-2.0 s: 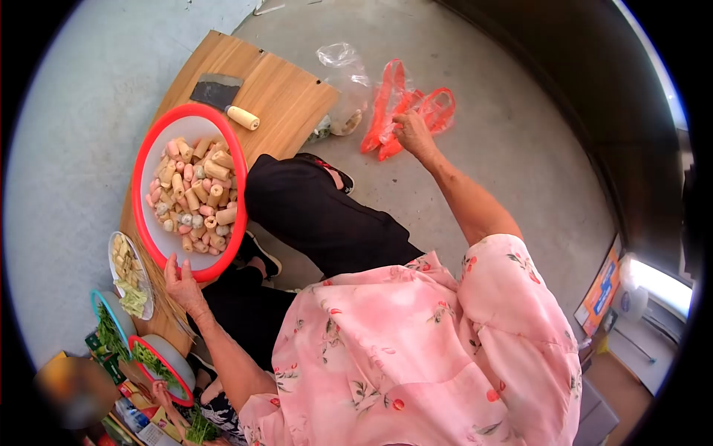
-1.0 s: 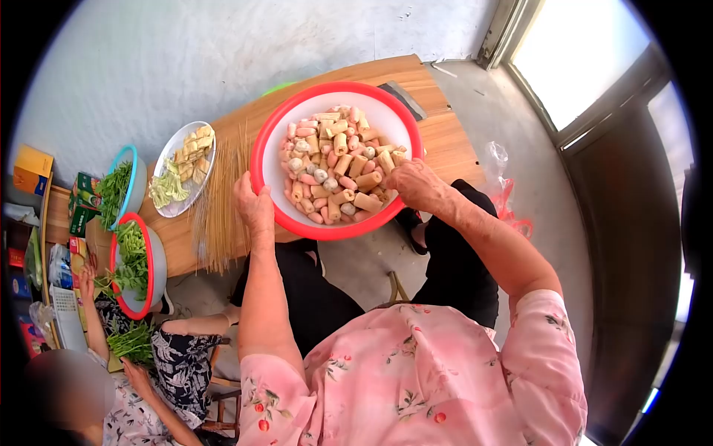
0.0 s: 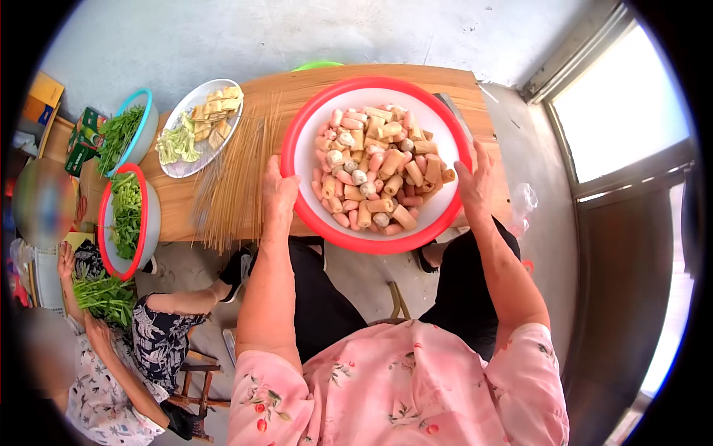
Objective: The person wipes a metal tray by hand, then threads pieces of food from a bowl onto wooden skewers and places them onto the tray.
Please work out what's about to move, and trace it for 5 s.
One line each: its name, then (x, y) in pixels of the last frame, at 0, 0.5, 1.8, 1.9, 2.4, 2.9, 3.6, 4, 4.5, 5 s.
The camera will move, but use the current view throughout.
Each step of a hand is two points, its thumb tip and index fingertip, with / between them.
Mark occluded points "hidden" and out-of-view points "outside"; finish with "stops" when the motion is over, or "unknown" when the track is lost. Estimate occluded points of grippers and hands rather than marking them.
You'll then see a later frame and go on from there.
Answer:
wooden skewer: hidden hidden (255, 197) (259, 194) (274, 189) (278, 209) (427, 230) (437, 234) (461, 224) (453, 220)
left hand: (298, 176)/(278, 155) (305, 174)/(293, 160) (259, 247)/(263, 249) (258, 244)/(262, 247) (281, 244)/(284, 248) (274, 266)/(280, 268) (385, 293)/(380, 293) (387, 301)/(383, 292) (317, 204)/(312, 197) (303, 184)/(296, 172)
right hand: (457, 163)/(472, 140) (455, 155)/(473, 147) (445, 192)/(438, 186) (447, 193)/(440, 187) (456, 195)/(449, 191) (461, 198)/(453, 194) (446, 211)/(431, 196) (465, 202)/(455, 194) (475, 183)/(470, 184) (472, 164)/(465, 160)

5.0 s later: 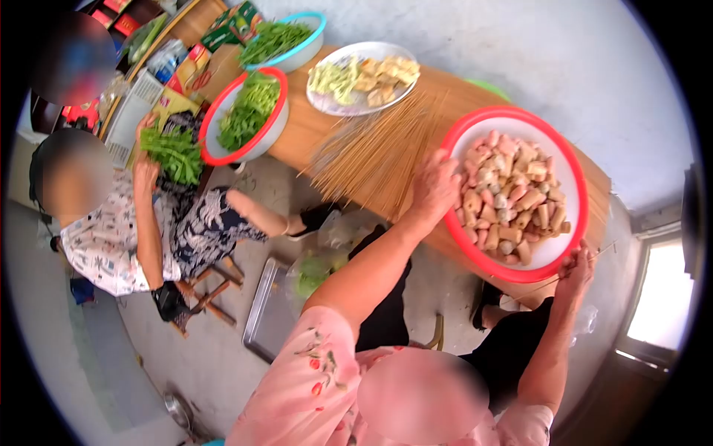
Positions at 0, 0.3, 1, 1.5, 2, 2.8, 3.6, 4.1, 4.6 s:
wooden skewer: (544, 287) (541, 284) (558, 279) (555, 282) stops
clear bag of cabbage and cauliflower: (316, 274) (316, 274) (316, 274) (316, 274) (317, 276) (319, 277) (329, 282) (340, 293) (340, 293)
left hand: (454, 177)/(454, 163) (489, 200)/(488, 197) (346, 240)/(348, 224) (314, 313)/(304, 308) (340, 293)/(335, 289) (310, 301)/(315, 300) (342, 299)/(336, 303) (312, 314)/(318, 319) (329, 316)/(322, 316)

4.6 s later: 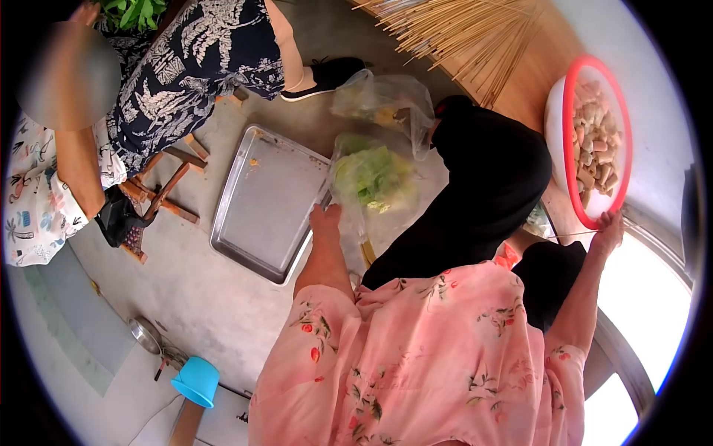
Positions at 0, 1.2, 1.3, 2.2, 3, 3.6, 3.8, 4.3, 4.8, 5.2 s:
wooden skewer: (586, 232) (590, 234) (589, 234) hidden (596, 209) hidden hidden hidden hidden hidden
rectangular metal tray: (272, 204) (269, 205) (268, 207) (271, 219) (485, 326) (609, 436) hidden (657, 312) (647, 365) (646, 325)
left hand: (337, 205)/(322, 204) (314, 208)/(315, 208) (307, 210)/(310, 211) (289, 249)/(288, 246) (392, 342)/(404, 336) (534, 384)/(534, 370) (582, 352)/(584, 341) (608, 308)/(622, 284) (597, 307)/(612, 284) (590, 303)/(599, 287)
right hand: (618, 211)/(616, 210) (618, 211)/(615, 208) (617, 210)/(614, 205) (613, 200)/(608, 199) (618, 200)/(619, 187) (646, 326)/(653, 300) (630, 334)/(641, 309) (626, 342)/(623, 317) (632, 333)/(632, 308) (659, 272)/(669, 275)

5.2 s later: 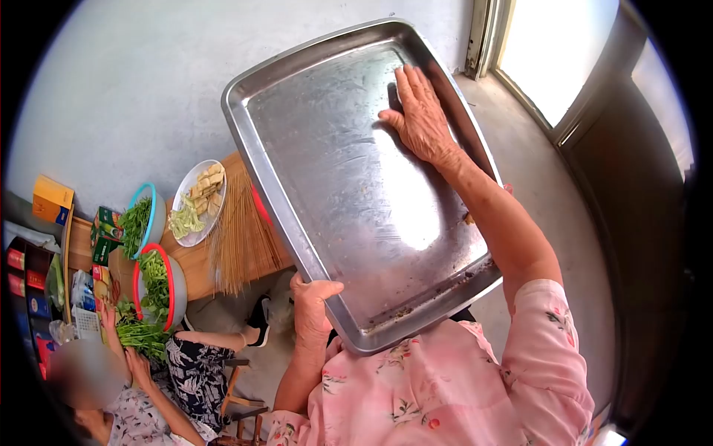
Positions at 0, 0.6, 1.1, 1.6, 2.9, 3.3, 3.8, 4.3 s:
rectangular metal tray: (365, 187) (364, 193) (350, 186) (346, 195) (329, 178) (299, 205) (263, 268) (319, 262)
left hand: (336, 283)/(332, 265) (328, 280)/(324, 255) (307, 275)/(308, 253) (307, 279)/(303, 251) (311, 263)/(307, 243) (275, 269)/(262, 249) (203, 315)/(202, 300) (260, 274)/(270, 264)
right hand: (377, 116)/(403, 70) (380, 174)/(394, 122) (418, 207)/(409, 181) (409, 198)/(402, 182) (391, 257)/(401, 222) (437, 225)/(441, 208) (377, 171)/(356, 161) (357, 215)/(366, 212)

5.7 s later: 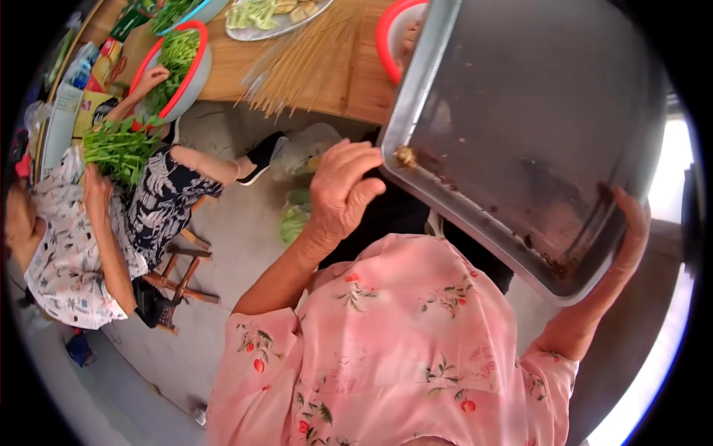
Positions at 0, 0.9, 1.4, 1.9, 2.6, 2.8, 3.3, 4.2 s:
rectangular metal tray: (529, 134) (488, 137) (479, 134) (474, 122) (462, 121) (462, 122) (456, 113) (472, 123)
translucent bag of food scraps: (303, 153) (307, 170) (316, 176) (328, 176) (325, 176) (321, 176) (330, 185) (324, 187)
left hand: (384, 184)/(376, 158) (356, 179)/(352, 181) (331, 198)/(330, 194) (311, 166)/(298, 157) (299, 167)/(303, 158) (293, 163)/(301, 151) (279, 177)/(300, 152) (269, 178)/(281, 161)
right hand: (612, 211)/(624, 189) (574, 238)/(586, 220) (567, 231)/(578, 213) (561, 224)/(571, 205) (569, 190)/(575, 166) (550, 183)/(554, 146) (537, 201)/(547, 154) (577, 230)/(596, 198)

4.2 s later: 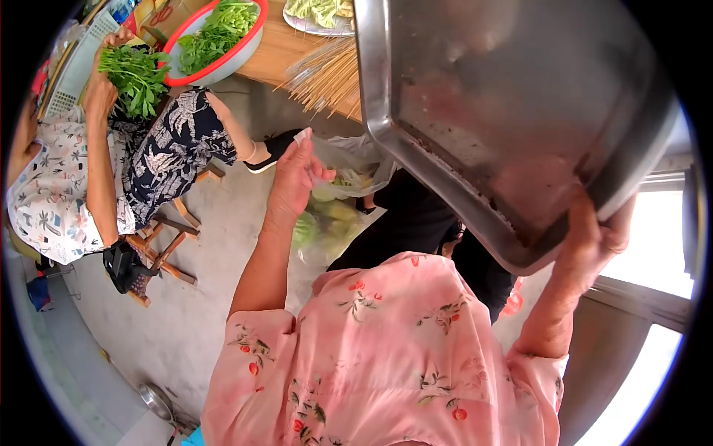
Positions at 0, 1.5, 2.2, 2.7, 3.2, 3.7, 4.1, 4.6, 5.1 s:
rectangular metal tray: (513, 106) (539, 121) (596, 200) (609, 212) (607, 207) (592, 197) (604, 211) (588, 169) (578, 162)
left hand: (305, 140)/(316, 133) (451, 83)/(448, 88) (567, 172)/(551, 160) (578, 197)/(563, 180) (572, 198)/(557, 180) (557, 183)/(544, 172) (560, 213)/(549, 194) (536, 178)/(522, 159) (524, 176)/(511, 165)
right hand: (587, 192)/(599, 164) (583, 215)/(591, 186) (538, 231)/(568, 174) (537, 231)/(565, 186) (570, 180)/(583, 160) (555, 206)/(559, 197) (632, 105)/(648, 103) (628, 148)/(647, 152) (617, 127)/(641, 135)

